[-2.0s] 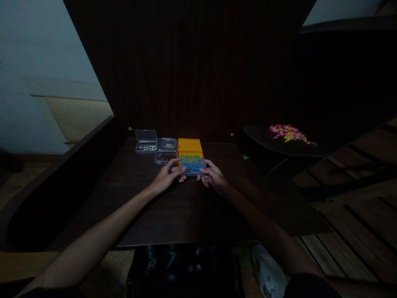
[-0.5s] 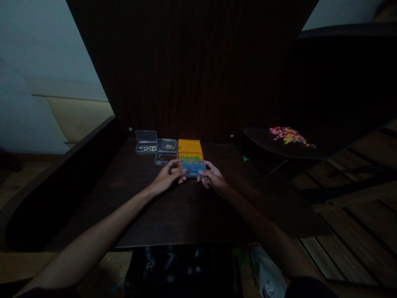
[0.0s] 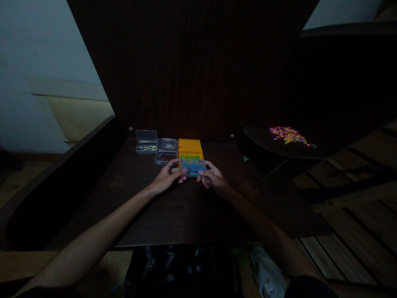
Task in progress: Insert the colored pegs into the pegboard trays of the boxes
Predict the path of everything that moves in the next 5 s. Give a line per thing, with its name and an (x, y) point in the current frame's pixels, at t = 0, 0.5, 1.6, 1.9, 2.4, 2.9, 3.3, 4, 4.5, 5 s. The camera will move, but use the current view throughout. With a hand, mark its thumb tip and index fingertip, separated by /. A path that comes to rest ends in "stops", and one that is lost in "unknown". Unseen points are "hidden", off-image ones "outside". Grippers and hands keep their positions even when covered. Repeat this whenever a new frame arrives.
clear box of blue pegs: (193, 168) (195, 170) (192, 171) (192, 171) (193, 171) (191, 173) (192, 179) (192, 185) stops
left hand: (187, 171)/(184, 162) (190, 174)/(186, 165) (190, 173)/(186, 164) (190, 173)/(185, 164) (187, 174)/(186, 163) (192, 185)/(188, 162) (191, 190)/(189, 172) (191, 198)/(190, 175) (181, 170)/(182, 168) (177, 170)/(182, 170)
right hand: (198, 171)/(198, 164) (194, 173)/(197, 165) (191, 176)/(195, 168) (191, 176)/(195, 168) (193, 173)/(196, 167) (195, 167)/(195, 169) (202, 166)/(201, 174) (205, 166)/(205, 170) (203, 150)/(202, 154) (202, 151)/(201, 154)

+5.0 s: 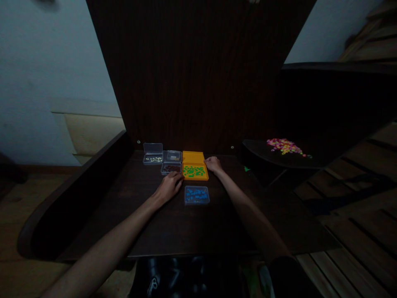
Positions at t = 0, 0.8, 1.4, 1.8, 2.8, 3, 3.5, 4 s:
left hand: (182, 180)/(186, 180) (184, 180)/(188, 177) (183, 179)/(183, 163) (184, 178)/(186, 167) (185, 176)/(186, 172) (185, 176)/(186, 171) (186, 176)/(186, 172) (186, 178)/(187, 175)
right hand: (205, 162)/(204, 165) (207, 160)/(207, 162) (209, 167)/(206, 163) (208, 170)/(206, 165) (209, 178)/(207, 165) stops

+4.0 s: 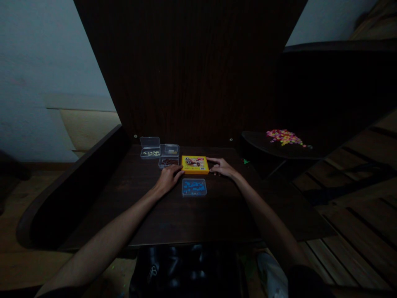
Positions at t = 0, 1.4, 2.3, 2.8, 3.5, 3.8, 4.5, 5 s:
clear box of blue pegs: (194, 187) (194, 187) (194, 187) (194, 188) (193, 185) (193, 182) (202, 165) (214, 148)
yellow box of green pegs: (195, 165) (194, 165) (207, 154) (211, 151) stops
left hand: (183, 171)/(185, 168) (182, 170)/(184, 168) (193, 201)/(197, 182) (192, 198)/(197, 181) (190, 193)/(194, 175) (190, 191)/(193, 174) (188, 181)/(189, 163) (172, 165)/(171, 155)
right hand: (209, 171)/(205, 158) (195, 173)/(192, 164) (210, 161)/(206, 155) (215, 158)/(211, 151) (215, 161)/(210, 150) (199, 186)/(192, 175) (205, 172)/(200, 163) (216, 153)/(212, 146)

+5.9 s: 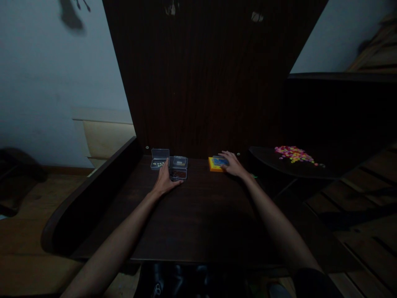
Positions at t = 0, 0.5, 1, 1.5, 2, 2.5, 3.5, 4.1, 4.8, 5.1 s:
clear box of brown pegs: (178, 171) (185, 174) (195, 183) (195, 186) (194, 185) (195, 186) (195, 186) (194, 186) (195, 184) (204, 173)
left hand: (182, 181)/(169, 158) (183, 184)/(176, 159) (190, 193)/(189, 168) (191, 192)/(190, 183) (191, 193)/(192, 183) (191, 193)/(196, 184) (190, 192)/(194, 184) (190, 192)/(194, 178) (191, 193)/(195, 184) (190, 190)/(191, 172)
right hand: (222, 166)/(217, 155) (197, 188)/(200, 164) (203, 194)/(206, 170) (201, 193)/(201, 184) (199, 192)/(194, 185) (199, 193)/(192, 185) (202, 192)/(193, 186) (197, 193)/(195, 181) (196, 194)/(194, 186) (207, 180)/(204, 172)

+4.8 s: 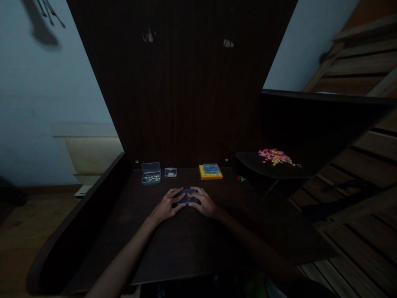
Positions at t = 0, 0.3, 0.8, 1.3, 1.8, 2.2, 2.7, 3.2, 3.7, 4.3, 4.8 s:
clear box of brown pegs: (187, 196) (195, 184) (212, 166) stops
clear box of white pegs: (151, 175) (151, 175) (151, 175) (151, 175) (151, 175) (151, 175) (154, 176) (168, 195) (191, 195) stops
left hand: (184, 205)/(188, 195) (183, 202)/(183, 184) (181, 200)/(183, 195) (181, 201)/(183, 195) (180, 198)/(183, 191) (158, 183)/(142, 167) (155, 184)/(145, 165) (169, 200)/(163, 189) (191, 203)/(191, 190) (190, 203)/(193, 193) (188, 203)/(193, 193)
right hand: (189, 205)/(187, 197) (198, 190)/(195, 182) (214, 170)/(212, 163) (216, 170)/(212, 164) (216, 171)/(213, 159) (211, 191)/(210, 177) (208, 201)/(204, 187) (203, 205)/(200, 190) (196, 201)/(190, 191) (195, 204)/(190, 193) (195, 204)/(189, 193)

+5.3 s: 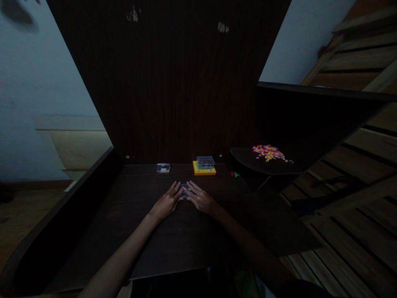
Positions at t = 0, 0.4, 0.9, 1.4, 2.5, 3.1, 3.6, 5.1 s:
clear box of white pegs: (184, 191) (186, 191) (201, 166) (206, 158) stops
small clear box with label: (163, 168) (163, 168) (163, 168) (163, 168) (163, 168) (164, 170) (183, 188) (206, 154)
left hand: (180, 199)/(186, 189) (182, 199)/(185, 185) (180, 197)/(180, 182) (180, 197)/(182, 191) (170, 184)/(170, 172) (165, 173)/(163, 167) (180, 193)/(181, 189) (181, 197)/(185, 194)
right hand: (187, 200)/(182, 189) (186, 200)/(182, 186) (203, 172)/(199, 162) (209, 161)/(206, 154) (194, 190)/(190, 183) (190, 200)/(186, 195) (189, 199)/(185, 187) (210, 157)/(205, 151)

